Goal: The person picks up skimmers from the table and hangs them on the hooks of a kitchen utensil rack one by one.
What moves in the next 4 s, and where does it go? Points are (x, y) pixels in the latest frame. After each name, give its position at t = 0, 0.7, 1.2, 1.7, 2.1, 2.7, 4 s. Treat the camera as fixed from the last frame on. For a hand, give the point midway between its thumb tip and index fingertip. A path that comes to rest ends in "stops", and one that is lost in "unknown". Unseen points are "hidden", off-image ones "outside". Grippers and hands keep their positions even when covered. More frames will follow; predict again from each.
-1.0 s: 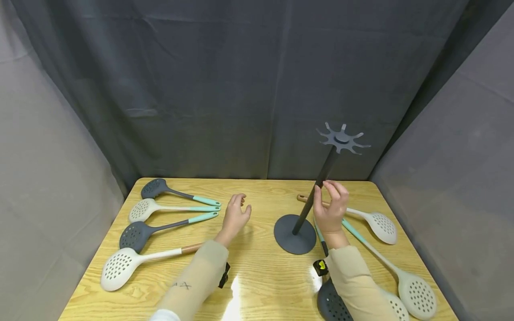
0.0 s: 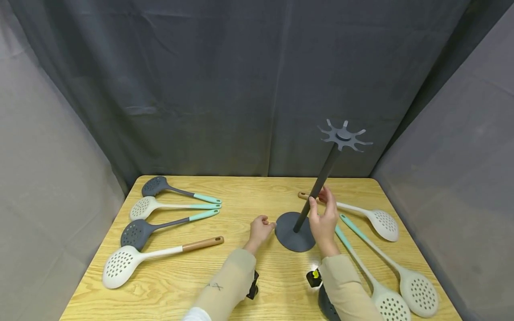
black utensil rack: (319, 185) (318, 184) (319, 183) (317, 183) (310, 182) (298, 182) (273, 179)
left hand: (280, 218) (285, 219) (285, 220) (283, 219) (277, 219) (269, 219) (252, 213)
right hand: (323, 191) (316, 196) (316, 196) (313, 195) (306, 194) (296, 193) (274, 190)

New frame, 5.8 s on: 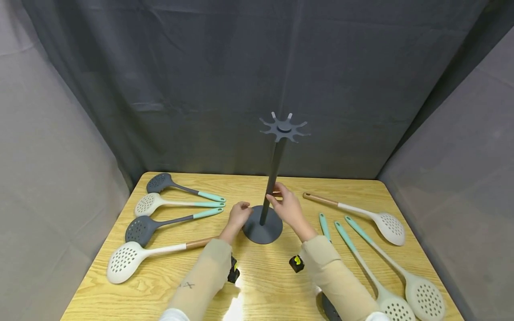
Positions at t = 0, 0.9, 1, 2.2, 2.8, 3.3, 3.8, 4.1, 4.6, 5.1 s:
dark gray skimmer with mint handle: (329, 303) (329, 303) (329, 303) (329, 303) (332, 280) (326, 250) (322, 227) (320, 211) (319, 186) (315, 171)
left hand: (259, 205) (280, 183) (281, 182) stops
right hand: (275, 189) (320, 193) (323, 198) (331, 225) (329, 225) (323, 208) (319, 189) (318, 176) (317, 156) (312, 143)

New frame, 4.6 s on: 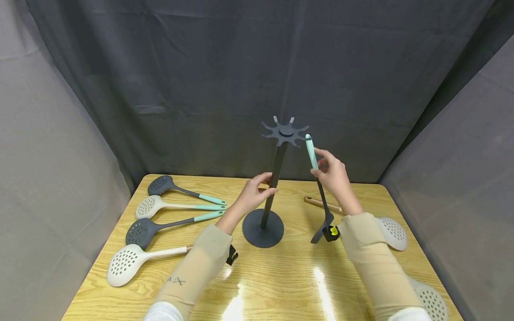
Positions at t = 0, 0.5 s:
dark gray skimmer with mint handle: (322, 193) (317, 178)
right hand: (318, 160) (314, 146)

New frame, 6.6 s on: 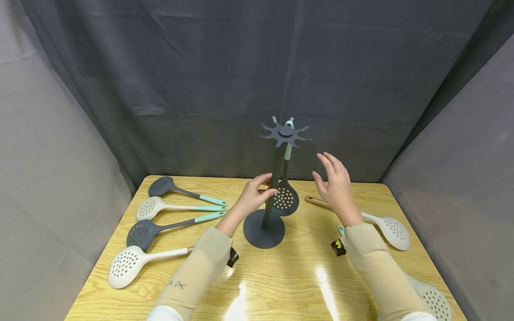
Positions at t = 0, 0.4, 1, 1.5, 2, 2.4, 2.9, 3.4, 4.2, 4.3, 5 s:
cream skimmer with mint handle: hidden (345, 237) (345, 237) (345, 237) (345, 237) (345, 237) (343, 235) (341, 235) (335, 210) (335, 205) (349, 210)
right hand: (321, 164) (330, 179) (351, 203) (352, 228) (354, 236) (354, 237) (354, 238) (352, 236) (342, 208) (342, 203) (340, 171)

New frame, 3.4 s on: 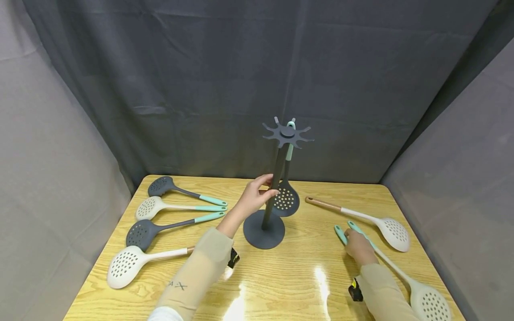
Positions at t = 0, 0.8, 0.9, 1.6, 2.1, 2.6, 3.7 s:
cream skimmer with mint handle: (342, 236) (338, 211) (337, 207) (353, 212) (346, 191) (334, 179) (326, 177)
right hand: (352, 237) (343, 209) (342, 204) (341, 172) (338, 155) (328, 148) (320, 148)

